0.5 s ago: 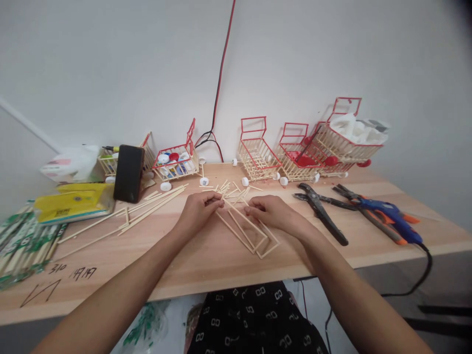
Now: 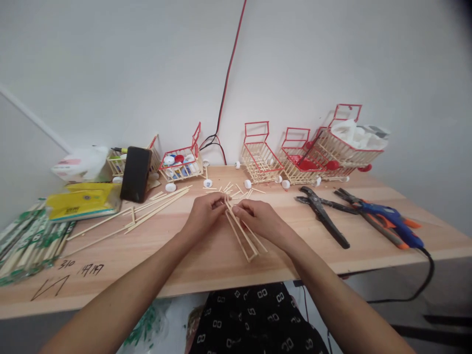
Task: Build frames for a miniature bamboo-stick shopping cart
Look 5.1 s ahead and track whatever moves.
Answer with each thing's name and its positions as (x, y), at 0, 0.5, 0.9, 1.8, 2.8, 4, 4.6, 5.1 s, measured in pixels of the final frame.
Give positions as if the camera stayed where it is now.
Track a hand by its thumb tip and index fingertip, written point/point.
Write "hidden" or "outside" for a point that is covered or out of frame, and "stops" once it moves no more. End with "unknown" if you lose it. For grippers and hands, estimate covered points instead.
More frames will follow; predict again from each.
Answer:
rectangular bamboo frame: (240, 232) (238, 234) (240, 233) (251, 229) (255, 231) (252, 228) (243, 228) (240, 228)
rectangular bamboo frame: (249, 228) (243, 231) (243, 231) (264, 226) (267, 225) (266, 225) (259, 226) (250, 229)
long U-shaped bamboo frame: (101, 228) (101, 228) (101, 228) (97, 237) (153, 224) (84, 247) (82, 247) (80, 248)
left hand: (227, 206)/(231, 206) (226, 207)/(231, 209) (228, 205)/(227, 211) (129, 218)/(136, 215) (169, 232)/(171, 231) (154, 221)/(155, 227) (151, 219)/(150, 224) (158, 218)/(158, 218)
right hand: (235, 209)/(239, 220) (246, 207)/(242, 209) (230, 210)/(226, 208) (235, 205)/(234, 205) (235, 207)/(233, 208) (238, 203)/(237, 208) (236, 203)/(239, 211) (238, 202)/(242, 212)

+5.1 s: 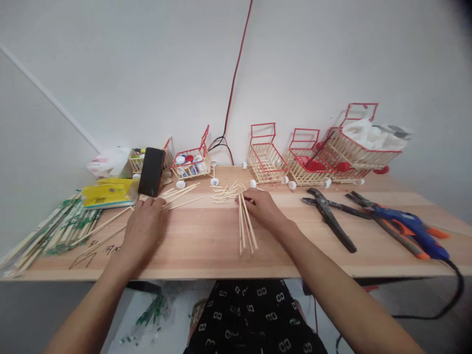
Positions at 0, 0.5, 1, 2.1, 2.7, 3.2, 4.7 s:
rectangular bamboo frame: (242, 224) (241, 224) (234, 224) (222, 234) stops
rectangular bamboo frame: (249, 224) (248, 225) (248, 225) (231, 234) stops
bamboo stick: hidden hidden hidden (184, 192) (241, 188) (269, 167) (277, 167)
left hand: (168, 210)/(168, 210) (236, 197)/(238, 192) (232, 193)/(232, 198) (177, 204)/(180, 207) (230, 193)/(234, 195) (257, 171)/(261, 172) (269, 168)/(271, 171)
right hand: (240, 199)/(244, 209) (237, 200)/(236, 207) (237, 201)/(232, 205) (233, 207)/(230, 209) (245, 186)/(239, 187) (279, 172)/(273, 178) (291, 170)/(286, 161)

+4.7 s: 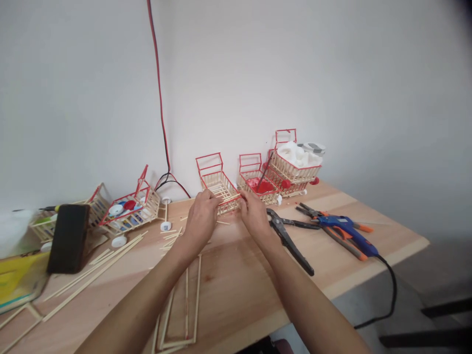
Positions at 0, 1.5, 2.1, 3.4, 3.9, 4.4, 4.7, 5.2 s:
black cutting pliers: (288, 240) (288, 240) (288, 240) (288, 240) (285, 236) (279, 246) (276, 248) (280, 252)
bamboo stick: (229, 200) (226, 201) (227, 201) (169, 215) (173, 216) (172, 215) (174, 214) (208, 222)
left hand: (220, 204)/(224, 205) (210, 206)/(213, 209) (211, 206)/(214, 208) (160, 233)/(159, 231) (161, 233)/(160, 230) (162, 233)/(160, 228) (163, 234)/(161, 227) (194, 245)/(192, 239)
right hand: (243, 200)/(237, 191) (241, 201)/(234, 193) (242, 201)/(235, 195) (294, 240)/(285, 231) (281, 245)/(284, 225) (286, 257)/(285, 237) (289, 270)/(279, 244) (281, 274)/(265, 264)

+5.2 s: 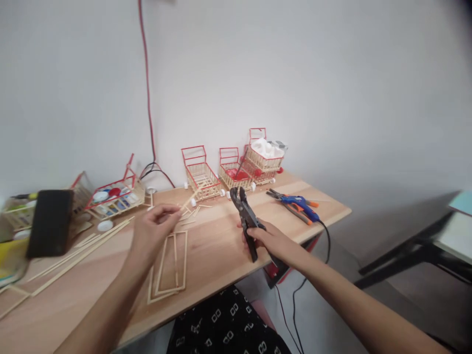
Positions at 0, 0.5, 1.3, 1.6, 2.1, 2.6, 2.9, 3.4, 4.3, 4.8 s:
black cutting pliers: (248, 218) (240, 234) (240, 238) (240, 239) (240, 240) (237, 233) (232, 226) (231, 228) (230, 237) (227, 236)
bamboo stick: (192, 198) (229, 205) (232, 210) (233, 212) (233, 215) (227, 216) (220, 216) (219, 216) (215, 230) (212, 242)
left hand: (181, 214)/(178, 212) (216, 223)/(214, 226) (226, 227)/(210, 226) (226, 229)/(211, 226) (227, 229)/(213, 227) (212, 235)/(217, 246) (209, 230)/(213, 237) (207, 235)/(208, 244) (210, 247)/(207, 251) (205, 253)/(207, 249)
right hand: (248, 230)/(237, 227) (242, 251)/(234, 246) (244, 253)/(236, 252) (243, 253)/(237, 255) (243, 251)/(253, 261) (238, 244)/(245, 254) (230, 234)/(243, 244) (228, 236)/(248, 250) (228, 244)/(252, 256) (224, 245)/(250, 250)

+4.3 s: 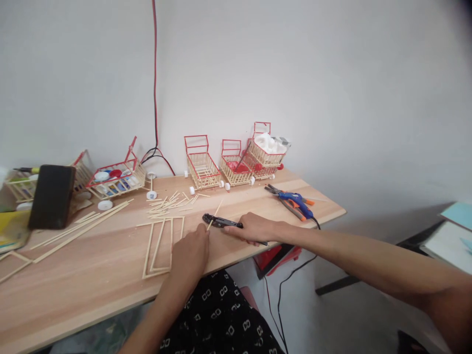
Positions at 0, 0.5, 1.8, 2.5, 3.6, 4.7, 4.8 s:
black cutting pliers: (227, 224) (224, 224) (257, 218) (256, 198) (254, 194) (257, 214) (258, 215)
bamboo stick: (213, 217) (209, 228) hidden (224, 223) (232, 221) (223, 216) (224, 218)
short bamboo stick piece: hidden (210, 194) (216, 199) (229, 217) (234, 220) (219, 213) (220, 215)
left hand: (207, 232)/(204, 236) (202, 238)/(204, 235) (210, 198)/(211, 198) (234, 221)/(228, 222) (232, 219)/(233, 215) (226, 206)/(228, 215) (227, 210)/(227, 215)
right hand: (225, 230)/(247, 244) (221, 231)/(245, 238) (254, 218)/(253, 238) (244, 203)/(240, 210) (239, 203)/(241, 209) (240, 216)/(237, 222) (244, 217)/(237, 222)

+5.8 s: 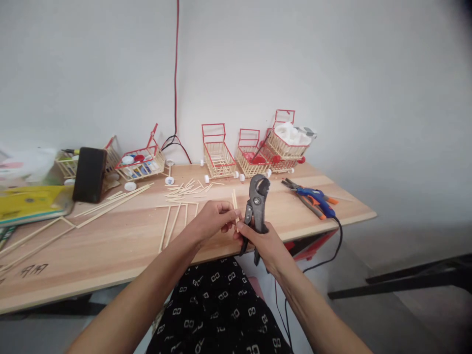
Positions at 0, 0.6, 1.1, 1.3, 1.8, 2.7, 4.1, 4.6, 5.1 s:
black cutting pliers: (256, 211) (247, 215) (269, 221) (264, 223) (258, 223) (258, 222) (212, 200) stops
bamboo stick: (235, 208) (239, 222) (230, 224) (232, 229) (232, 233) (231, 235) (188, 212) (191, 209) (192, 209)
short bamboo stick piece: (233, 205) (238, 219) (233, 219) (235, 225) (234, 229) (234, 231) (190, 208) (193, 206) (194, 205)
left hand: (246, 213)/(236, 223) (246, 216)/(237, 220) (240, 224)/(231, 236) (241, 231)/(231, 241) (238, 232)/(226, 241) (241, 235)/(228, 244) (195, 210)/(191, 216) stops
right hand: (237, 222)/(237, 231) (236, 233)/(246, 230) (272, 226)/(272, 243) (270, 227)/(272, 247) (263, 227)/(272, 247) (259, 228)/(279, 242) (208, 200)/(229, 217) stops

